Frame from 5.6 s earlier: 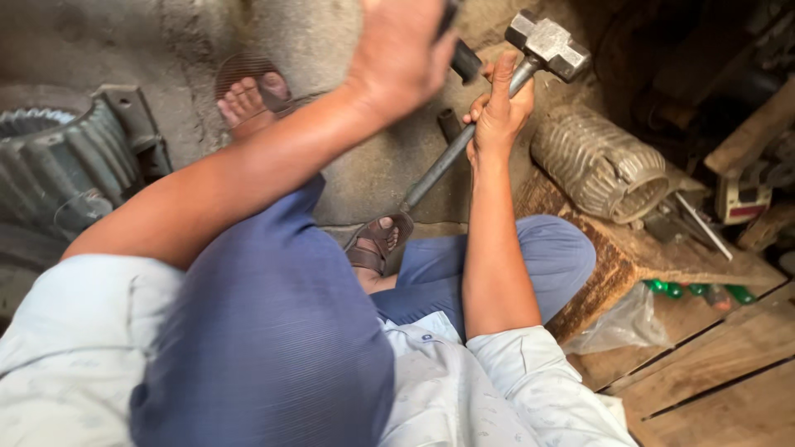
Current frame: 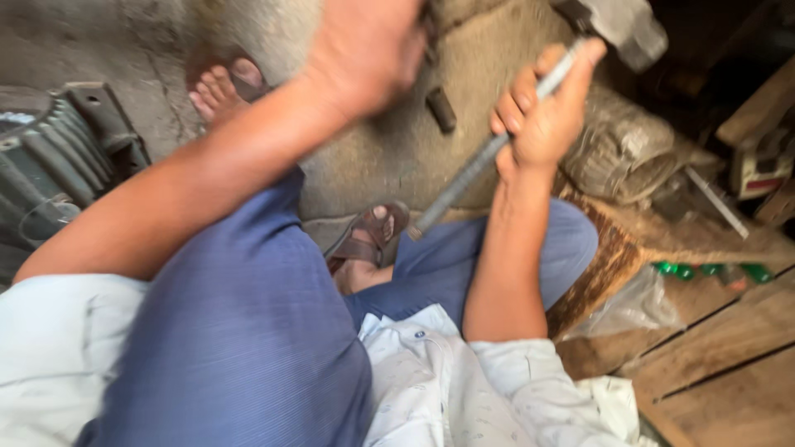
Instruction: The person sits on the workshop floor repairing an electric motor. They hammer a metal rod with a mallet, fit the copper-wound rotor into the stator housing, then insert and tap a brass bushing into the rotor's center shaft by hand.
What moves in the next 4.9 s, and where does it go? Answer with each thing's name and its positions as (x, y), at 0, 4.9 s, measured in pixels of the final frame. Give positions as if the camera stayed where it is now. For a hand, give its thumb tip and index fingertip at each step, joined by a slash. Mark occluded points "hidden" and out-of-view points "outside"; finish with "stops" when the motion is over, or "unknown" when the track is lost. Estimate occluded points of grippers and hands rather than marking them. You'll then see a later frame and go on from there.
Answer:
hammer with grey metal handle: (547, 84) (509, 50)
right hand: (604, 57)/(544, 72) (491, 29)/(515, 29)

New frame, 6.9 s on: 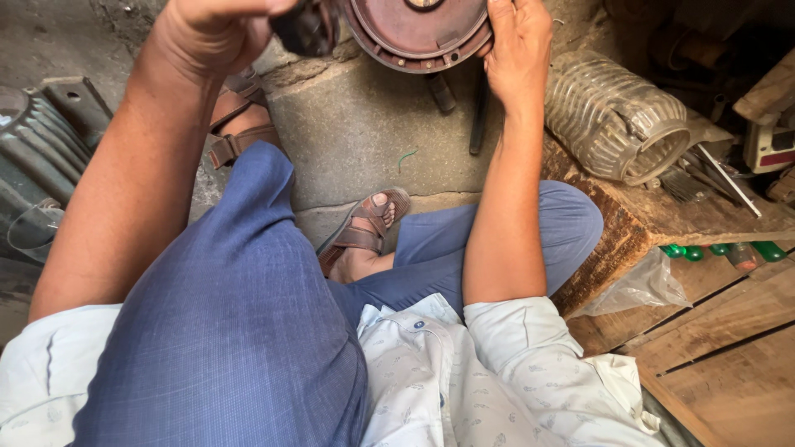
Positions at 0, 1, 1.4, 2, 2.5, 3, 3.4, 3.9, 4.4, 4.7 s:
copper-wound rotor with shaft: (304, 25) (348, 60) (365, 59) (382, 77) (495, 87) (523, 83) (522, 82) (527, 70) (521, 67) (490, 59)
round maroon motor housing: (417, 17) outside stops
left hand: (248, 20)/outside (245, 9)/(417, 14) (282, 19)/(419, 27) (328, 48)/(420, 35) (393, 18)/(444, 23) (435, 46)/(459, 31) (433, 56)/(460, 30) (429, 86)/(466, 29) (430, 120)/(473, 42) (396, 82)/outside
right hand: outside/(480, 2) outside (485, 105)/(503, 91) (416, 105)/(449, 119) (539, 58)/(501, 85) (540, 58)/(499, 93) (525, 63)/(489, 104) (519, 69)/(484, 115) (541, 48)/(500, 97) (560, 58)/(516, 108)

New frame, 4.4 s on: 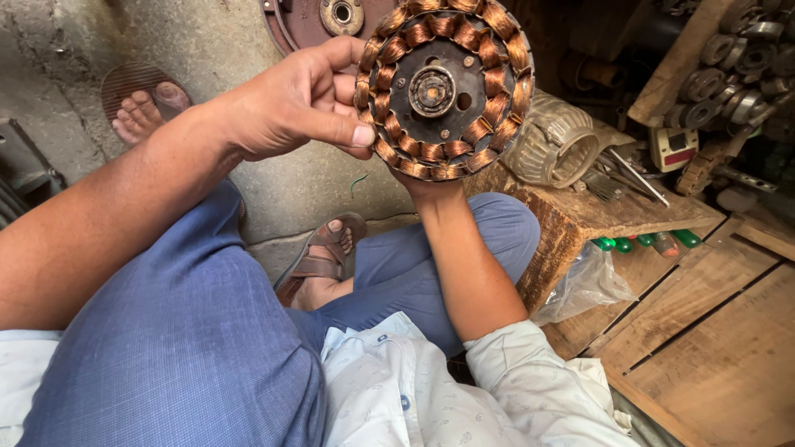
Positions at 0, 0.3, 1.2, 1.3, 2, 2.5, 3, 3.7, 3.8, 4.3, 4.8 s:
copper-wound rotor with shaft: (443, 87) (416, 83) (351, 131) (350, 131) (346, 130) (343, 128) (325, 144) (278, 114) (280, 115) (285, 119) (291, 118)
left hand: (364, 137)/(398, 67) (327, 103)/(358, 23) (286, 81)/(362, 119) (291, 80)/(367, 123) (279, 76)/(354, 119) (274, 76)/(356, 116) (259, 77)/(331, 117) (195, 62)/(287, 87) (200, 63)/(288, 86) (190, 67)/(296, 96) (199, 71)/(295, 99)
right hand: (460, 72)/(431, 116) (476, 78)/(446, 125) (392, 106)/(403, 131) (392, 108)/(401, 127) (384, 110)/(407, 142) (379, 119)/(413, 149) (369, 153)/(401, 161) (349, 152)/(325, 134) (348, 161)/(321, 139) (344, 172)/(319, 151) (350, 180)/(327, 147)

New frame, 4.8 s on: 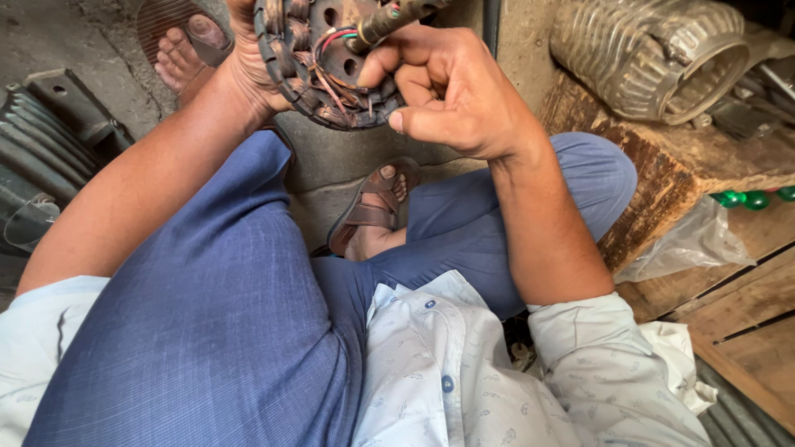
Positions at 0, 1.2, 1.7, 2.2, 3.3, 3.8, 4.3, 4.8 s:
copper-wound rotor with shaft: (335, 50) outside outside outside (468, 40) (533, 42) (539, 20) (527, 12)
left hand: outside/(340, 26) outside outside outside (358, 12)/outside (419, 9)/outside (435, 75)/(480, 11) (425, 64)/outside
right hand: (400, 122)/(373, 83) (385, 49)/(417, 11) (392, 44)/(426, 9) outside (544, 10)/(496, 76) (575, 12)/(517, 48) outside/(517, 6) outside

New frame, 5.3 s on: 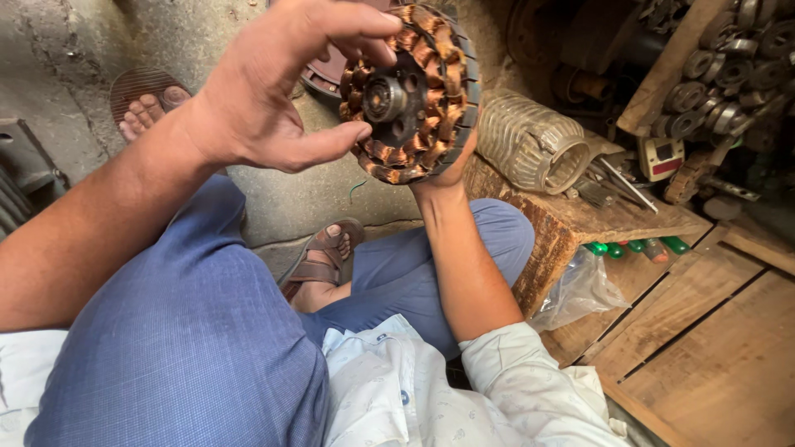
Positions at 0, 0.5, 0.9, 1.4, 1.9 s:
copper-wound rotor with shaft: (410, 94) (383, 87) (356, 100) (350, 111) (345, 121)
left hand: (360, 125)/(374, 29) (323, 84)/(344, 11) (297, 74)/(373, 79) (266, 61)/(363, 89) (282, 88)/(362, 108)
right hand: (468, 94)/(428, 58) (471, 84)/(430, 104) (429, 96)/(419, 145) (402, 116)/(418, 151) (389, 138)/(412, 155)

